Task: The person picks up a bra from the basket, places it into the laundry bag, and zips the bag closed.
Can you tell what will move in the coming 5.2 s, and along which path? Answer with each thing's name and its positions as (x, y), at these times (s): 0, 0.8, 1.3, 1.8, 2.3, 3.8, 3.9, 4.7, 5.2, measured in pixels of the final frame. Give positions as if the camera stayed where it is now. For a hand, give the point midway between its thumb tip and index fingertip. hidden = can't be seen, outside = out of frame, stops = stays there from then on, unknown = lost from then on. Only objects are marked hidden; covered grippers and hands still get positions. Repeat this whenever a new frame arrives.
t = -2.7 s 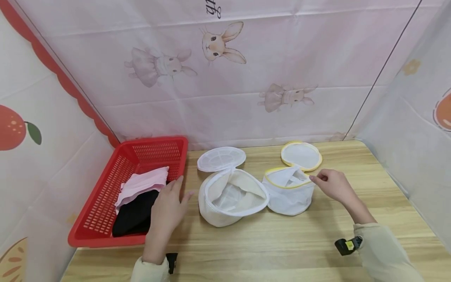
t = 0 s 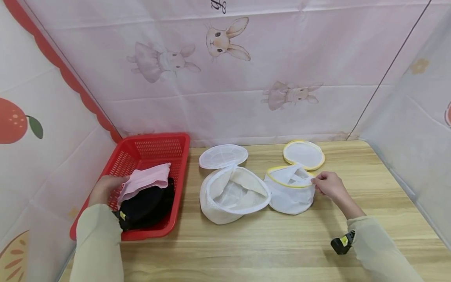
pink bra: hidden (148, 179) (152, 177) (155, 175) (152, 171) hidden (150, 162) (158, 156) (163, 153)
right hand: (309, 181) (310, 181) (309, 180) (309, 177) (308, 173) (314, 165) (314, 163) stops

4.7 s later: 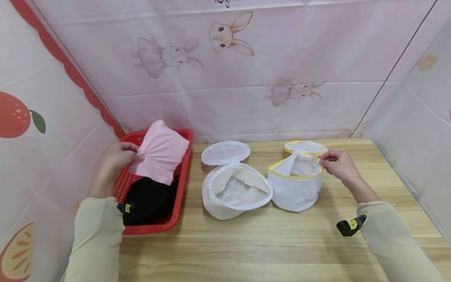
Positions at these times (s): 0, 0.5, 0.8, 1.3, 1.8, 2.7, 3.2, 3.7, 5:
pink bra: (161, 152) (165, 149) (180, 142) (225, 139) (264, 143) (285, 151) (291, 159) (293, 162) (298, 169)
yellow-rimmed mesh laundry bag: (295, 183) (295, 183) (295, 183) (295, 183) (295, 183) (296, 189) (297, 190) (298, 190) (307, 190)
left hand: (141, 153) (144, 148) (157, 142) (201, 140) (242, 145) (266, 149) (269, 160) (270, 162) (275, 173)
right hand: (316, 161) (315, 158) (315, 157) (313, 157) (310, 159) (309, 160) (314, 157) (313, 158) (317, 152)

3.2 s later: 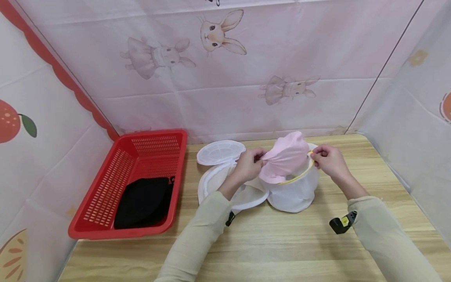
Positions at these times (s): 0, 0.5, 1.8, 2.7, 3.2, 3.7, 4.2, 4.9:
pink bra: (285, 157) (287, 160) (292, 168) (290, 170) (290, 173) (290, 177) (292, 171) (296, 170)
yellow-rimmed mesh laundry bag: (292, 188) (293, 188) (302, 188) (305, 188) (308, 185) (308, 181) (313, 182) (314, 182)
left hand: (264, 158) (264, 161) (270, 172) (267, 164) (279, 163) (289, 163) (267, 173) (280, 184)
right hand: (308, 155) (307, 155) (312, 150) (305, 149) (295, 150) (295, 147) (312, 143) (318, 144)

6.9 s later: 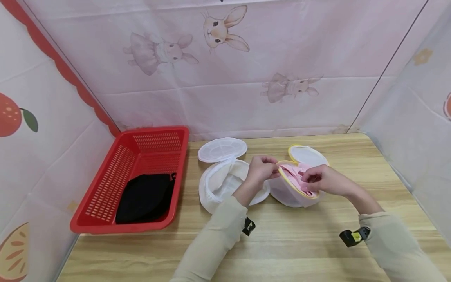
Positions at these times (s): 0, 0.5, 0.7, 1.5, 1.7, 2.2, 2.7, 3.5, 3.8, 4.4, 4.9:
pink bra: (295, 178) (299, 177) (297, 178) (296, 179) (296, 181) (292, 182) (291, 184) (293, 197) (296, 197) (294, 183) (292, 182)
left hand: (275, 166) (270, 169) (269, 169) (269, 170) (271, 170) (273, 170) (277, 170) (281, 174) (281, 175) (269, 170) (265, 170)
right hand: (299, 187) (318, 164) (319, 174) (303, 171) (299, 175) (297, 186) (295, 192) (290, 197) (292, 195) (312, 173) (319, 183)

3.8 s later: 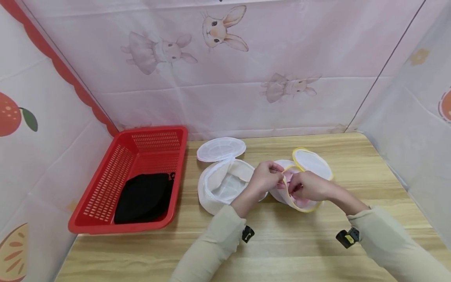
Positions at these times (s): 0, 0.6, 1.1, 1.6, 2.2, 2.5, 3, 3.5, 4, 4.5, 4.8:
pink bra: (295, 196) (293, 182) (291, 181) (289, 175) (288, 175) stops
yellow-rimmed mesh laundry bag: (296, 192) (295, 185) stops
left hand: (279, 174) (268, 169) (264, 169) (260, 160) (260, 161) (260, 162) stops
right hand: (291, 194) (310, 172) (317, 182) (323, 161) (329, 166) (334, 172) (331, 178) (334, 173) (337, 165) (342, 157) (345, 152)

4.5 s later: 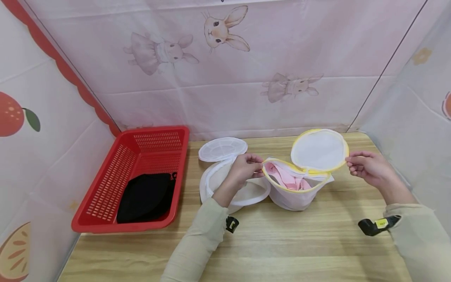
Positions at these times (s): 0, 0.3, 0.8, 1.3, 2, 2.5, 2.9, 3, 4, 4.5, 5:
left hand: (260, 164) (260, 164) (260, 165) (260, 165) (262, 165) (263, 165) (262, 166) (262, 166) (264, 168) (263, 172) (262, 176)
right hand: (344, 157) (348, 152) (349, 148) (350, 144) (339, 154) (333, 161) (326, 172) (325, 174) (317, 180) (317, 165) (312, 164)

